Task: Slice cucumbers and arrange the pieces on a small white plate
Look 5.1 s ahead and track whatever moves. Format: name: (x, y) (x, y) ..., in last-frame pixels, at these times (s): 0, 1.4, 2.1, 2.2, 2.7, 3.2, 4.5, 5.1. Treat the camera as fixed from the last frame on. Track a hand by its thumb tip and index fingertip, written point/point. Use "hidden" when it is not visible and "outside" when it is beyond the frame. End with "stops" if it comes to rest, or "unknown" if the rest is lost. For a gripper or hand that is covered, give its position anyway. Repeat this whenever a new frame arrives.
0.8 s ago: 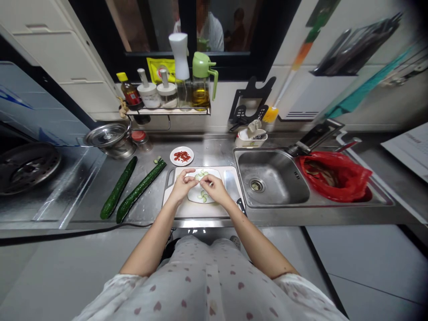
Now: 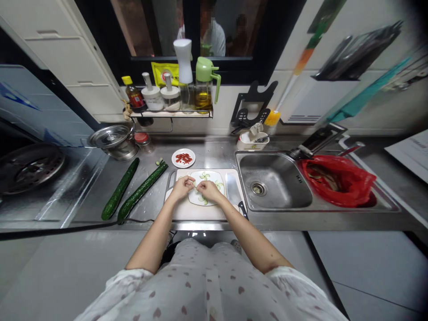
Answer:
thin cucumber slice: hidden hidden hidden (180, 178) (180, 178) hidden (198, 175) (195, 182)
left hand: (195, 185)/(194, 181) (191, 183)/(193, 180) (189, 182)/(191, 178) (181, 180)/(182, 178) (182, 180)/(179, 178) unknown
right hand: (198, 188)/(197, 190) (196, 187)/(195, 186) (196, 186)/(195, 184) (197, 186)/(196, 184) (200, 187)/(198, 185) (201, 184)/(200, 183) (201, 178)/(202, 179) (199, 180)/(197, 181)

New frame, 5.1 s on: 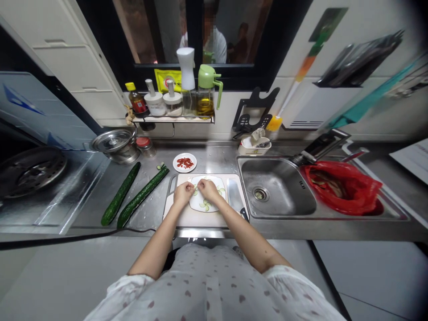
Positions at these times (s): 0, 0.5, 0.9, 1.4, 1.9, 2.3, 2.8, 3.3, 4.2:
right hand: (200, 186)/(198, 187) (200, 187)/(197, 187) (199, 187)/(198, 187) (198, 186)/(198, 186) (197, 186)/(198, 187) (197, 187)/(198, 188) (200, 185)/(200, 185) (221, 181)/(220, 181) (214, 201)/(212, 201)

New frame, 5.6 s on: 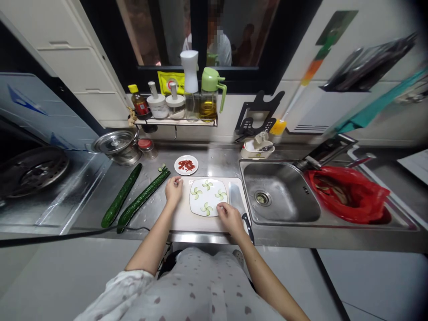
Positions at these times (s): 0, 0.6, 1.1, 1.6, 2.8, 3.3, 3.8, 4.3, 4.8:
left hand: (181, 180)/(180, 178) (186, 170)/(185, 171) (185, 169)/(185, 169) (206, 183)/(206, 184) (201, 183)/(200, 180) (203, 183)/(202, 182) stops
right hand: (219, 207)/(217, 209) (225, 207)/(223, 208) (227, 207)/(225, 208) (218, 183)/(216, 185) (212, 182)/(212, 183) (209, 183)/(209, 185) (209, 184)/(209, 185) (210, 183)/(209, 184) (210, 183)/(210, 182)

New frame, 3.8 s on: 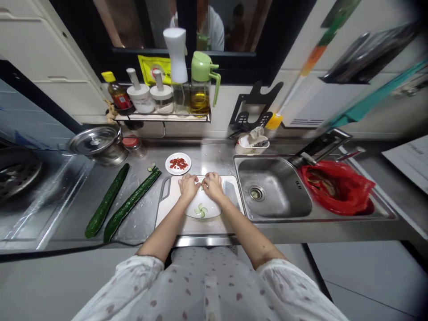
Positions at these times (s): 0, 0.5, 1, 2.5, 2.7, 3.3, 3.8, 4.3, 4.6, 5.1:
small red chili piece: hidden hidden hidden hidden hidden (194, 175) (210, 194) (210, 197) (212, 195) hidden
left hand: (199, 182)/(197, 182) (200, 182)/(198, 182) (199, 181)/(198, 181) (177, 167)/(179, 168) (178, 167)/(179, 168) (193, 175)/(194, 176) (208, 194)/(209, 194) (208, 197)/(209, 197) (207, 196)/(208, 195) (204, 193)/(204, 193)
right hand: (203, 183)/(202, 185) (204, 183)/(203, 183) (204, 182)/(204, 181) (220, 205)/(219, 205) (221, 205)/(219, 206) (217, 198)/(215, 199) (215, 192)/(213, 194) (212, 196)/(212, 199) (216, 193)/(216, 195) (219, 194)/(219, 195)

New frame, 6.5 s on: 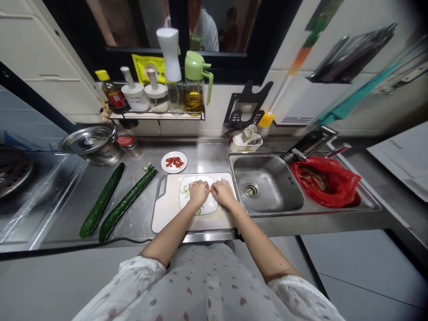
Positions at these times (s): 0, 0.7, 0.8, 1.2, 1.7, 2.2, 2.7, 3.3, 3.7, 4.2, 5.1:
small red chili piece: hidden hidden hidden hidden hidden hidden hidden hidden hidden (168, 163) (181, 171)
left hand: (209, 189)/(207, 189) (208, 188)/(207, 189) (209, 188)/(207, 189) (209, 188)/(208, 189) (202, 181)/(202, 182) (166, 166)/(167, 166) (170, 164)/(172, 164) (167, 164)/(166, 163) (165, 163)/(165, 164) (169, 162)/(169, 162) (183, 168)/(183, 168)
right hand: (213, 189)/(212, 190) (214, 188)/(213, 190) (214, 189)/(213, 190) (213, 188)/(213, 190) (213, 188)/(212, 189) (216, 193)/(214, 194) (216, 198)/(214, 199) (214, 199)/(212, 200) (213, 200)/(211, 201) (211, 199)/(208, 201) (195, 179)/(192, 179)

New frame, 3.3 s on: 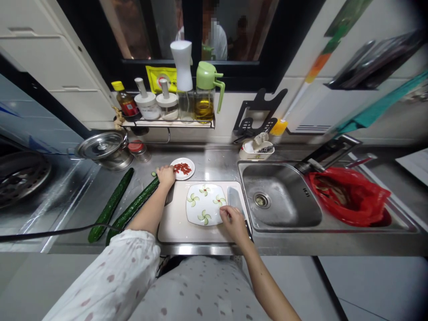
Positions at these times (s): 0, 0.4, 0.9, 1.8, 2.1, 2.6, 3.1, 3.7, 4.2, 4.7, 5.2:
small red chili piece: hidden hidden (176, 170) (188, 180) (194, 180) (196, 184) (199, 193) (201, 204) (204, 214) stops
left hand: (174, 171)/(174, 170) (173, 170)/(173, 171) (177, 170)/(176, 170) (191, 177)/(190, 176) (195, 180)/(193, 179) (195, 184)/(196, 183) (199, 191)/(198, 193) (200, 202)/(200, 203) (198, 213)/(197, 213) (201, 215)/(200, 215) (202, 215)/(200, 215)
right hand: (222, 212)/(220, 212) (222, 212)/(219, 213) (219, 211)/(216, 213) (203, 189)/(200, 189) (196, 182)/(194, 183) (199, 185)/(198, 187) (202, 193)/(201, 195) (205, 204)/(205, 205) (208, 215)/(207, 217) stops

